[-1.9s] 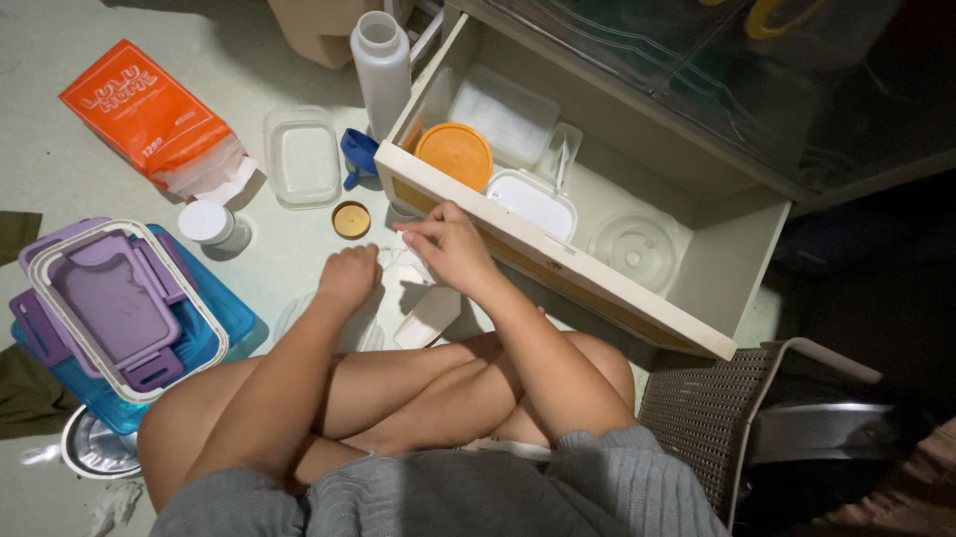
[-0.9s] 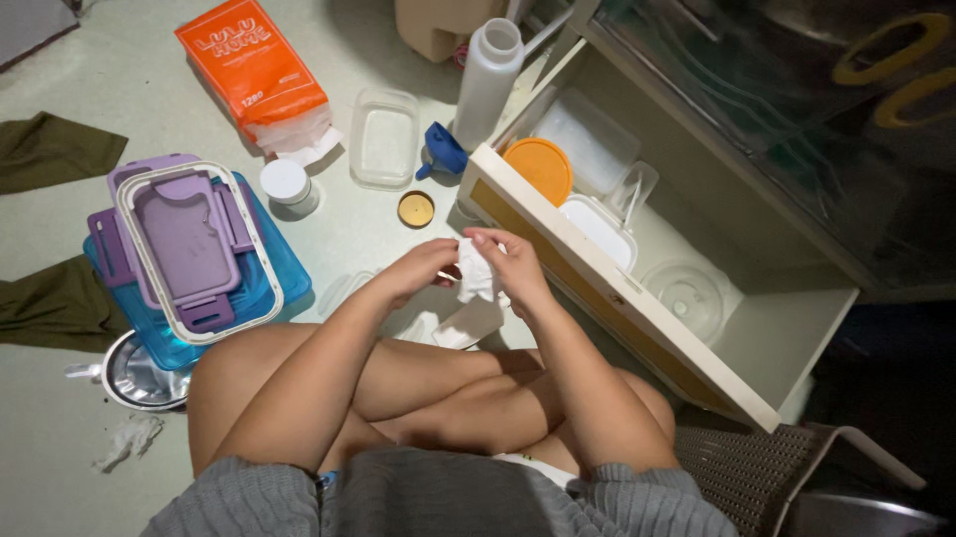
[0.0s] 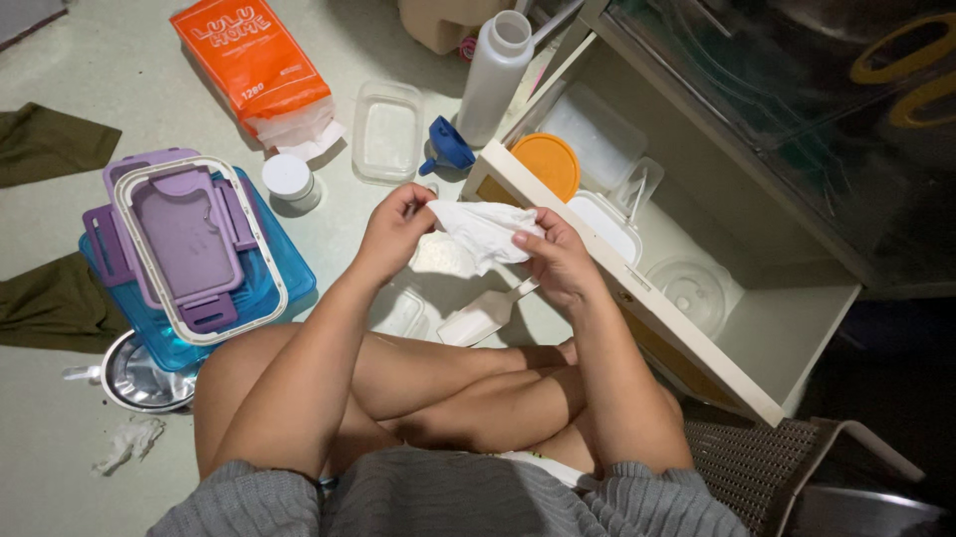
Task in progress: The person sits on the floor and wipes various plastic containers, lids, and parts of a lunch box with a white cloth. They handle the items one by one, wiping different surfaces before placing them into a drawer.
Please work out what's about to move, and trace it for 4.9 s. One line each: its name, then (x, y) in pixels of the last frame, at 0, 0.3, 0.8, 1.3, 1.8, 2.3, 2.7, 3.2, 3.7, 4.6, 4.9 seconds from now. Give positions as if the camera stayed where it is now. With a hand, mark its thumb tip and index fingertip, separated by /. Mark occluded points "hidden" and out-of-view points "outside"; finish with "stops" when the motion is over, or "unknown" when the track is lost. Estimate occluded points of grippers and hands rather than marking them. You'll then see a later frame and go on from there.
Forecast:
white cloth: (481, 234) (491, 228) (503, 203) (480, 244) (517, 223) (697, 236) (795, 337) (795, 318) (722, 314) (694, 280) (702, 287)
small white gasket ring: hidden hidden (458, 253) (464, 234) (526, 236) (584, 239) (739, 281) (689, 288) (709, 281) (684, 288) (683, 291)
left hand: (436, 209)/(438, 206) (439, 208)/(435, 198) (450, 231)/(453, 216) (443, 206)/(439, 183) (503, 247)/(506, 258) (578, 227)/(578, 223) (749, 276)/(751, 269) (682, 283)/(676, 267) (706, 270)/(721, 258) (515, 308)/(538, 277) (511, 309)/(530, 280)
right hand: (518, 233)/(517, 215) (534, 228)/(522, 212) (500, 232)/(507, 213) (476, 245)/(492, 260) (531, 218)/(526, 224) (772, 221)/(763, 207) (819, 297)/(823, 293) (828, 286)/(827, 286) (736, 280)/(735, 273) (699, 275)/(697, 270) (700, 287)/(702, 280)

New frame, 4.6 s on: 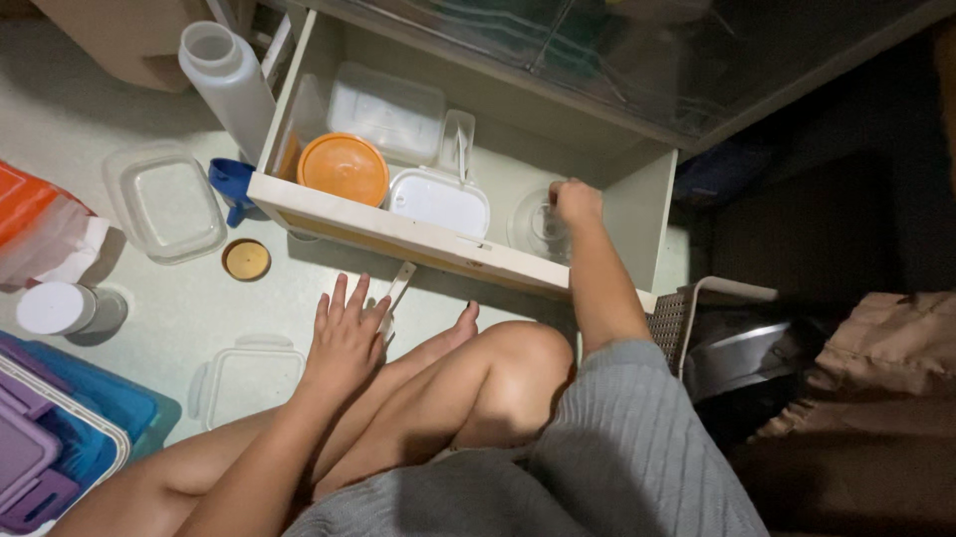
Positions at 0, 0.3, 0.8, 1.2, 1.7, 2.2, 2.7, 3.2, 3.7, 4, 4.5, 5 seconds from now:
white cloth: (556, 212) (566, 215) (489, 191) (199, 330) (217, 342) (242, 316) (240, 347) (250, 324) (265, 295) (259, 305) (265, 316) (253, 328)
stack of purple, white and blue lunch box lids: (52, 433) (52, 433) (52, 433) (52, 433) (52, 433) (18, 424) (7, 425) outside (209, 273) (227, 284) (244, 313) (244, 313)
bunch of large translucent gasket rings: hidden hidden hidden hidden hidden hidden hidden hidden (11, 460) (11, 460) (11, 460) (37, 440)
left hand: (380, 335)/(386, 296) (379, 337)/(383, 301) (373, 312)/(364, 271) (200, 346)/(185, 320) outside outside outside outside (150, 298)/(92, 308) (187, 307)/(130, 310) (121, 327)/(80, 322) outside
right hand: (557, 206)/(554, 201) (564, 215)/(564, 209) (495, 162)/(496, 132) (200, 358)/(165, 294) (208, 315)/(205, 313) (230, 278)/(228, 269) (212, 327)/(209, 321) (222, 302)/(218, 295) (239, 266)/(241, 258) (228, 280)/(226, 268) (232, 295)/(233, 284) (221, 313)/(220, 301)

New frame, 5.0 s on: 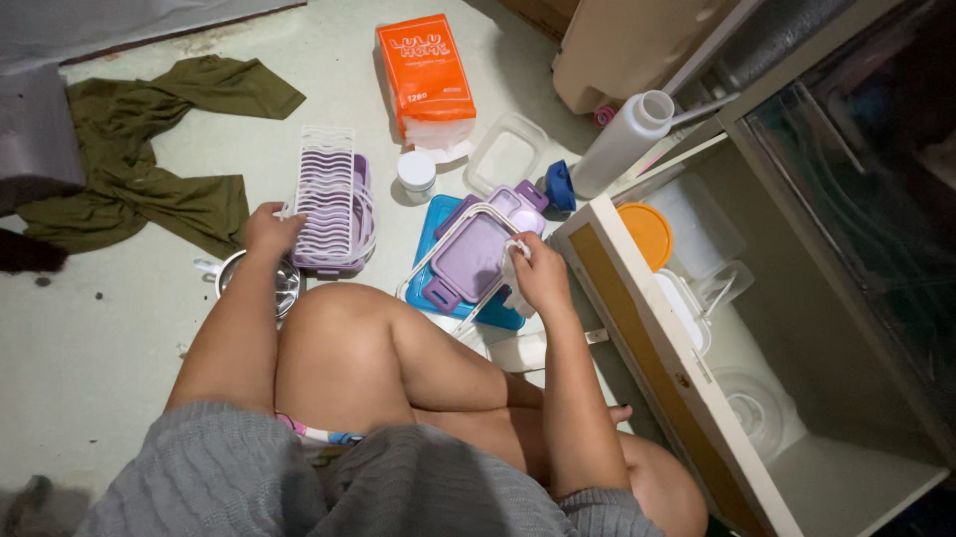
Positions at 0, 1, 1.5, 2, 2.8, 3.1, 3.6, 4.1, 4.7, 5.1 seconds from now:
white cloth: (517, 274) (558, 256) (573, 253) (569, 288) (614, 282) (613, 286) (602, 276) (634, 278) (594, 294) (598, 305)
white wavy plastic rack: (326, 194) (505, 235) (519, 338) stops
bunch of large translucent gasket rings: (341, 224) (493, 246) (478, 247) (525, 310) (580, 289) (582, 273) (573, 281) (565, 287) (582, 314) (583, 312)
left hand: (306, 217)/(279, 208) (471, 233)/(480, 212) (473, 280)/(479, 277) (555, 290)/(547, 302) (552, 220)/(570, 247) (541, 220)/(559, 229) (547, 229)/(554, 212) (533, 221)/(549, 212) (561, 239)/(583, 238) (556, 232)/(576, 228)
right hand: (513, 249)/(516, 241) (570, 226)/(573, 223) (585, 224)/(588, 221) (570, 282)/(562, 267) (637, 261)/(608, 271) (642, 256)/(608, 271) (670, 257)/(642, 249) (700, 267)/(660, 252) (684, 263)/(609, 244) (661, 269)/(608, 252)

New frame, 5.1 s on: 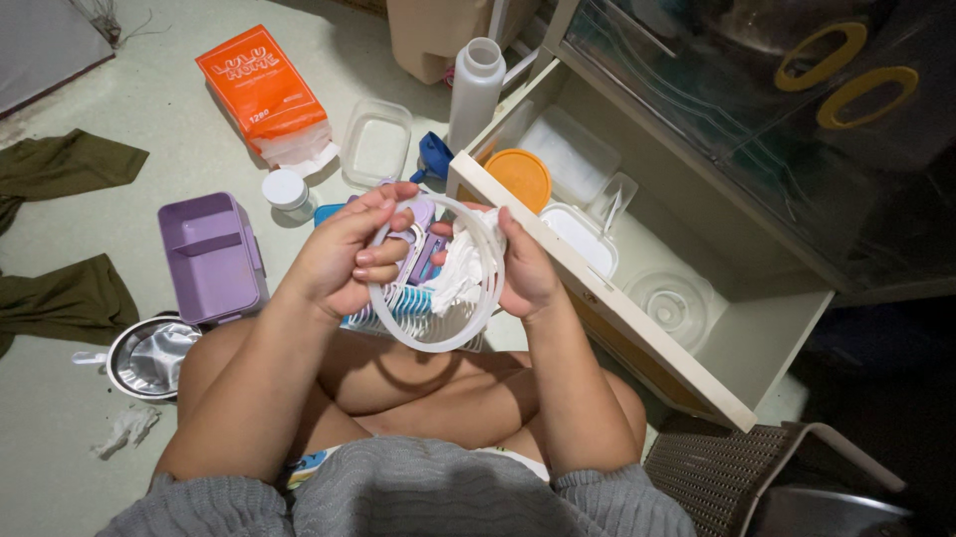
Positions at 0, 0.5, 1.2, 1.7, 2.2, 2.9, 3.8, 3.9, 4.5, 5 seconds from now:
white cloth: (465, 261) (479, 266) (468, 253) (484, 238) (464, 247) (512, 233) (506, 253) (496, 255) (474, 267) (471, 264)
bunch of large translucent gasket rings: (435, 273) (434, 275) (434, 269) (441, 262) (435, 251) (436, 235) (442, 263) (438, 266) (433, 267) (430, 265)
left hand: (387, 205)/(408, 195) (423, 257)/(433, 229) (440, 262)/(440, 229) (433, 241)/(424, 251) (433, 240)/(434, 245) (411, 226)/(418, 220) (405, 241)/(421, 243) (411, 246)/(422, 245) (424, 260)/(430, 258) (422, 251)/(428, 253)
right hand: (507, 208)/(457, 207) (465, 249)/(449, 227) (459, 237)/(443, 217) (491, 212)/(487, 201) (454, 249)/(453, 237) (503, 230)/(506, 219) (487, 244)/(484, 234) (478, 249)/(470, 238) (453, 266)/(449, 252) (447, 263)/(447, 249)

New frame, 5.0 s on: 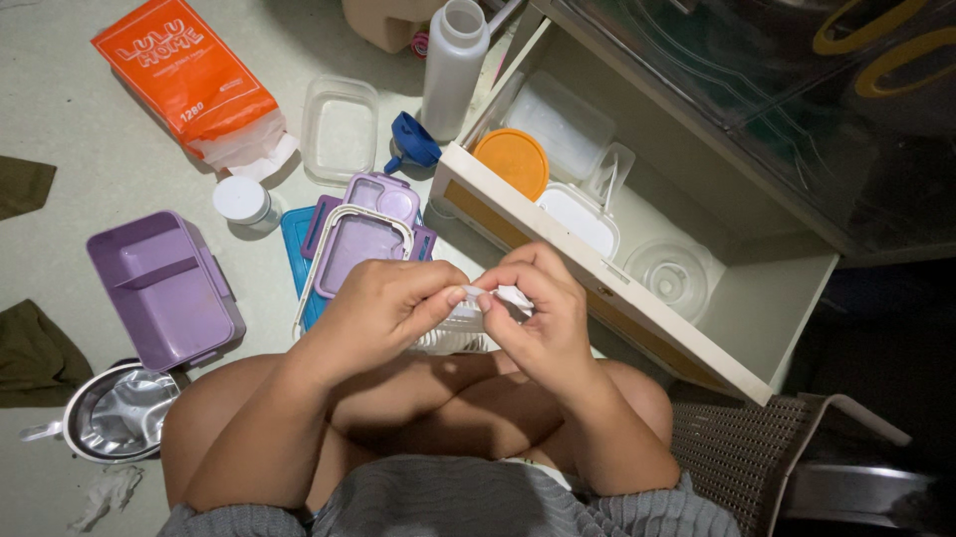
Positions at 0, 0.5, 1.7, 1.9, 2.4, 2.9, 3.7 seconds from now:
white cloth: (511, 298) (507, 298) (513, 318) (511, 318) (521, 330) (526, 312) (502, 277)
bunch of large translucent gasket rings: (468, 306) (466, 307) (475, 308) (468, 307) (387, 267) (396, 229) (475, 272)
left hand: (461, 296)/(463, 292) (462, 295)/(460, 294) (462, 307)/(457, 303) (458, 298)/(457, 297) (302, 178)/(315, 199) (298, 164)/(325, 183) (492, 283)/(485, 267)
right hand: (484, 300)/(482, 284) (483, 301)/(482, 290) (500, 297)/(501, 306) (485, 293)/(500, 323) (512, 284)/(505, 304) (505, 254)/(498, 280) (478, 300)/(476, 242)

